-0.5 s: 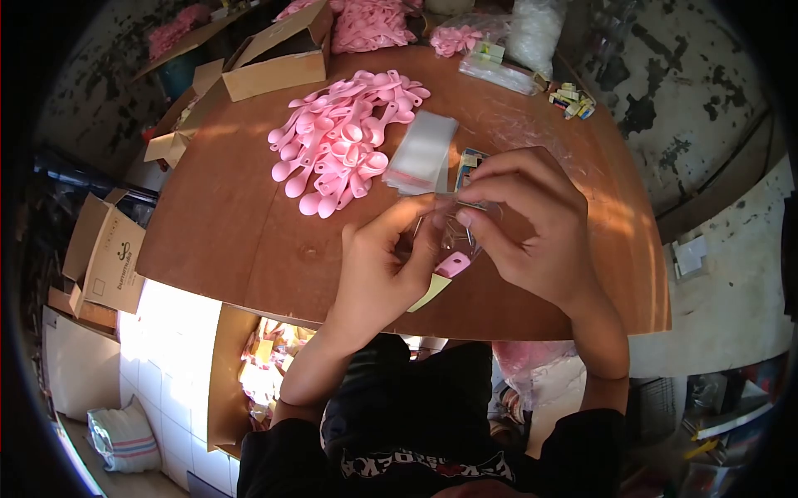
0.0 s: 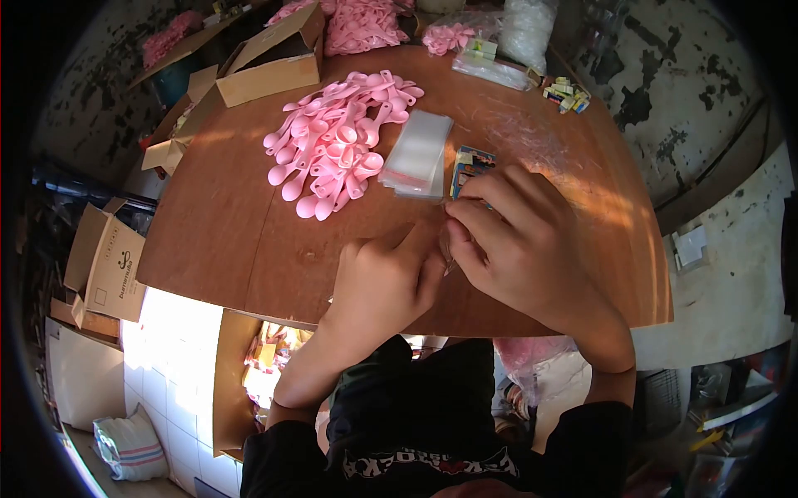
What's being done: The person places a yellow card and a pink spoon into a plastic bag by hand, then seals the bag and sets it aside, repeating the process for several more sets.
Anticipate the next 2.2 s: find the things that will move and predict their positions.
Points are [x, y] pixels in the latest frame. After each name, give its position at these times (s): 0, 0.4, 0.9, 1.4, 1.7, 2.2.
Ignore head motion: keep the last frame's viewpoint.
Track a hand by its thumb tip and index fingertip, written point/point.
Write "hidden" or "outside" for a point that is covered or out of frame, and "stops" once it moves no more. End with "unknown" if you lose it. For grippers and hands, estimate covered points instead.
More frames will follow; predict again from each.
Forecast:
clear plastic bag with yellow card and pink spoon: [445, 253] [446, 263] [439, 268] [406, 245] [428, 242] [416, 230]
left hand: [430, 249]/[440, 216] [428, 261]/[439, 216] [422, 267]/[443, 232] [384, 221]/[383, 211] [417, 216]/[414, 198] [439, 257]/[421, 199]
right hand: [467, 223]/[465, 213] [471, 225]/[467, 215] [507, 212]/[509, 204] [566, 156]/[572, 141] [438, 224]/[435, 200] [432, 200]/[428, 186]

